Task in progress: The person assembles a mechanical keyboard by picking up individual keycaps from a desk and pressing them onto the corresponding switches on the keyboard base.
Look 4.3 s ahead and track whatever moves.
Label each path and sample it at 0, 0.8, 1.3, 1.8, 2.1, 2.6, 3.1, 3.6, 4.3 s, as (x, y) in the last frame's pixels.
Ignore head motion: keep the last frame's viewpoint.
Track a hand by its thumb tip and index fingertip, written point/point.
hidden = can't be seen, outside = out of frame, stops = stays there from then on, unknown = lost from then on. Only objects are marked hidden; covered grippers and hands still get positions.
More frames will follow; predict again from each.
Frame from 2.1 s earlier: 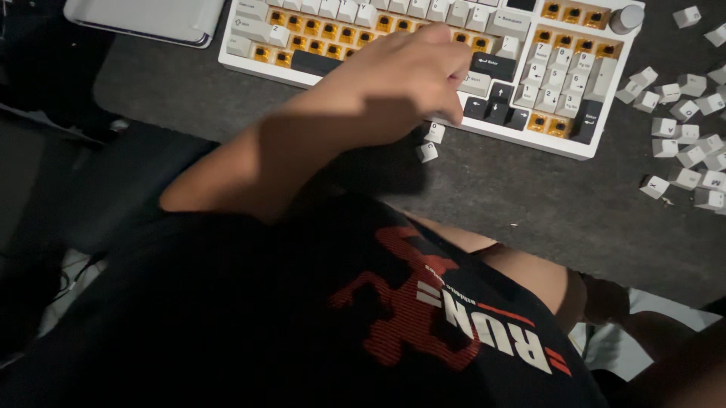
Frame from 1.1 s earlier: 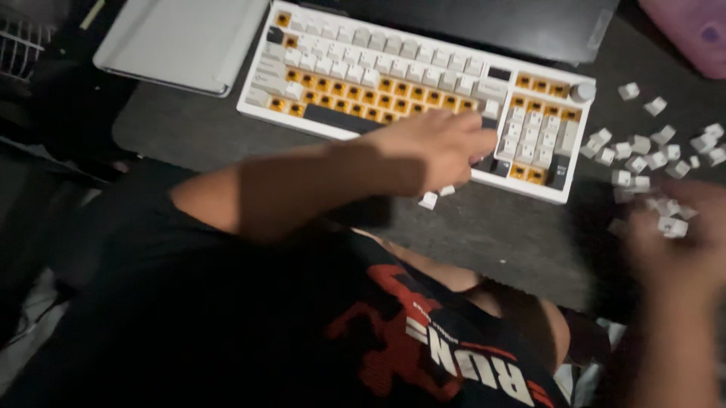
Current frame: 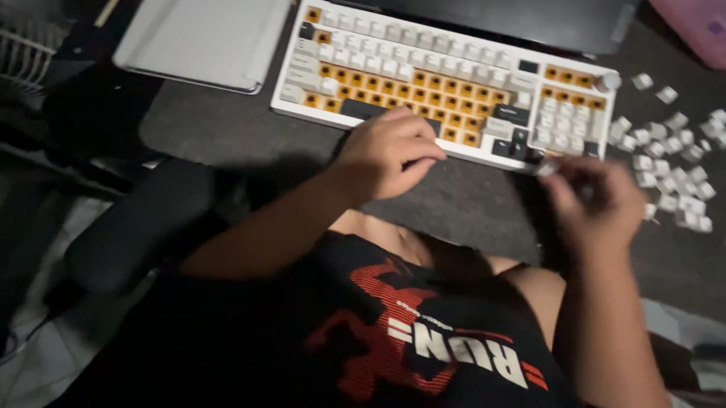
white numpad zero keycap: (546, 169) (564, 160) hidden hidden hidden hidden (558, 174) (560, 173) (576, 168)
left hand: (431, 162)/(437, 156) (434, 172)/(439, 169) (434, 176)/(437, 174) (433, 179)/(434, 178) (434, 179)/(435, 177) (439, 184)/(438, 183) (440, 173)/(444, 169) (441, 170)/(447, 164) (451, 161)/(455, 156)
right hand: (541, 178)/(562, 170) (566, 175)/(579, 158) (565, 158)/(576, 159) (568, 168)/(576, 163) (561, 168)/(566, 176) (541, 180)/(561, 169) (532, 191)/(602, 167) (532, 194)/(574, 173) (614, 195)/(660, 164)

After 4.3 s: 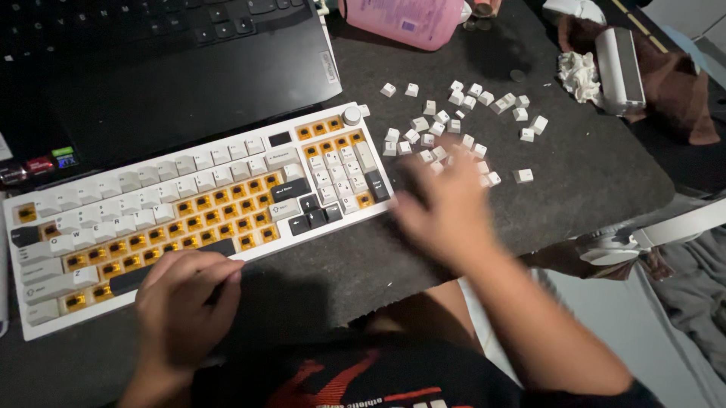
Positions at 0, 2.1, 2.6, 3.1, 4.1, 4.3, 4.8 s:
white U keycap: (388, 90) (388, 90) (388, 90) (388, 90) hidden hidden (397, 105)

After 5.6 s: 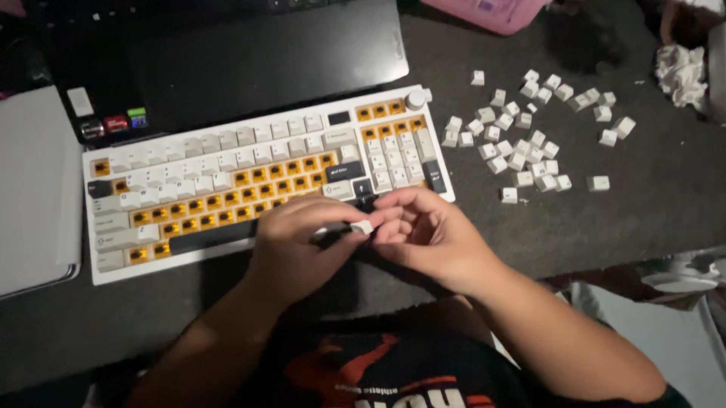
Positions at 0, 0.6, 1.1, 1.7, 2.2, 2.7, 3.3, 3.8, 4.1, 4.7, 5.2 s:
white U keycap: (362, 228) (351, 215) (358, 216) (361, 225) (358, 223) (359, 224) (353, 224) (359, 228) (365, 231) (366, 232) (359, 224)
white letter keycap: hidden hidden hidden hidden (402, 217) (399, 226) (430, 208) (412, 222) (396, 231) (382, 228) (377, 227)
left hand: (365, 235)/(358, 218) (359, 228)/(351, 203) (368, 229)/(359, 206) (367, 237)/(362, 215) (363, 240)/(364, 211) (364, 240)/(363, 212) (360, 237)/(359, 210) (365, 242)/(364, 216) (367, 245)/(367, 219) stops
right hand: (387, 250)/(379, 207) (403, 247)/(397, 221) (503, 151)/(504, 135) (497, 144)/(503, 125) (407, 221)/(414, 206) (402, 232)/(406, 221) (433, 213)/(441, 202) (412, 227)/(418, 218) (397, 237)/(400, 226) (384, 240)/(393, 229) (385, 240)/(389, 233)

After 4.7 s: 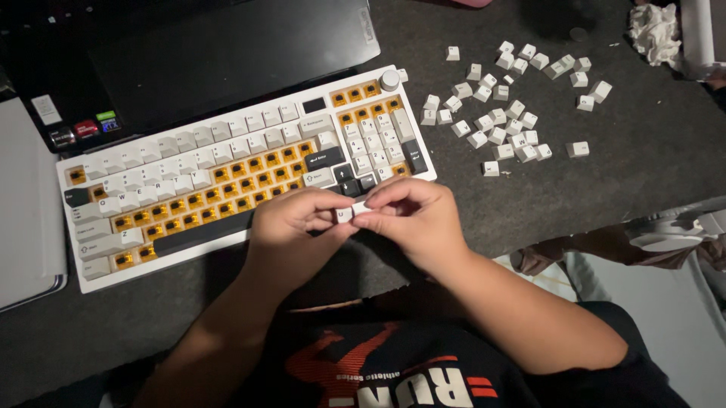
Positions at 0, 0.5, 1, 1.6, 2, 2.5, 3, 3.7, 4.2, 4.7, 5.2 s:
white U keycap: (344, 214) (335, 204) hidden hidden hidden hidden hidden hidden (218, 183) (213, 196) (207, 208)
white letter keycap: (361, 209) (355, 204) (362, 195) (364, 199) (365, 200) hidden hidden hidden (229, 189) (221, 209) (226, 208)
white letter keycap: (445, 117) (445, 117) (445, 117) (445, 117) (445, 117) (445, 117) (445, 117) (368, 146) (290, 176) (261, 193) (255, 204)
left hand: (350, 227)/(351, 206) (348, 220)/(350, 201) (343, 223)/(339, 204) (347, 228)/(344, 211) (348, 236)/(348, 219) (311, 200)/(313, 183) (280, 132)/(279, 116) (279, 140)/(281, 114) (254, 176)/(255, 160) (250, 204)/(233, 168) (249, 208)/(226, 169)
right hand: (363, 221)/(372, 208) (365, 221)/(368, 213) (363, 218)/(358, 196) (367, 227)/(370, 215) (365, 228)/(368, 214) (592, 45)/(600, 36) (538, 84)/(544, 54) (450, 140)/(447, 118) (296, 184)/(285, 163) (289, 182)/(285, 175) (336, 164)/(333, 178)

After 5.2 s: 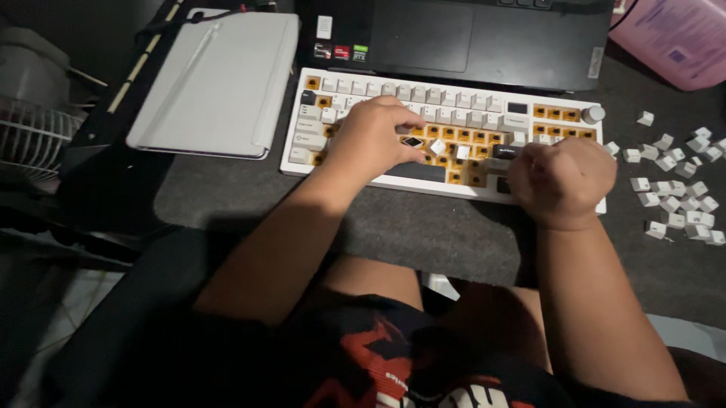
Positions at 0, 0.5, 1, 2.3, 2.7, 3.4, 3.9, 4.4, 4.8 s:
white O keycap: hidden hidden hidden hidden hidden hidden hidden (339, 301) (478, 167)
left hand: (422, 161)/(422, 123) (431, 164)/(410, 137) (393, 299)/(383, 281) (319, 285)/(311, 280) (308, 283)/(301, 280) (297, 276)/(292, 277) (304, 276)/(301, 279) (335, 303)/(328, 297) (470, 175)/(471, 168)
right hand: (526, 151)/(526, 159) (537, 150)/(546, 165) (537, 149)/(551, 161) (561, 172)/(570, 182) (566, 163)/(578, 173) (547, 170)/(555, 175) (537, 170)/(545, 175) (485, 188)/(489, 185) (468, 189)/(492, 166)

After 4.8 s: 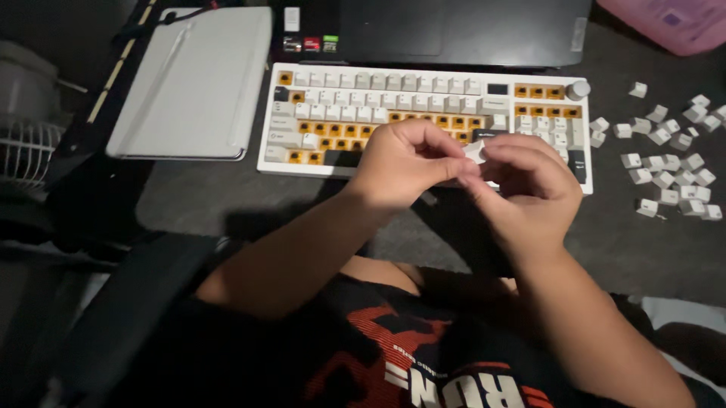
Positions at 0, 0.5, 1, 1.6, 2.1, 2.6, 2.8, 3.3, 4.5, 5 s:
white O keycap: (474, 152) (467, 181) (452, 196) stops
white U keycap: (403, 126) (403, 126) (403, 126) (418, 103) (407, 96) (397, 90) (396, 95) (398, 105) stops
white letter keycap: (451, 136) (451, 136) (451, 136) (451, 136) (451, 136) (451, 136) (451, 136) (451, 136) (438, 113) hidden
left hand: (466, 161)/(467, 154) (464, 173)/(473, 164) (388, 112)/(406, 95) (412, 106)/(427, 74) (414, 65)/(411, 54) (404, 73)/(408, 59) (395, 90)/(403, 85) (385, 124)/(376, 73) (392, 123)/(375, 87) (388, 130)/(377, 106)
right hand: (465, 176)/(488, 151) (469, 189)/(479, 166) (448, 211)/(458, 198) (438, 126)/(430, 101) (411, 69)/(416, 47) (407, 118)/(403, 107) (406, 117)/(401, 102) (469, 129)/(456, 105) (433, 128)/(434, 106) (412, 117)/(422, 107)

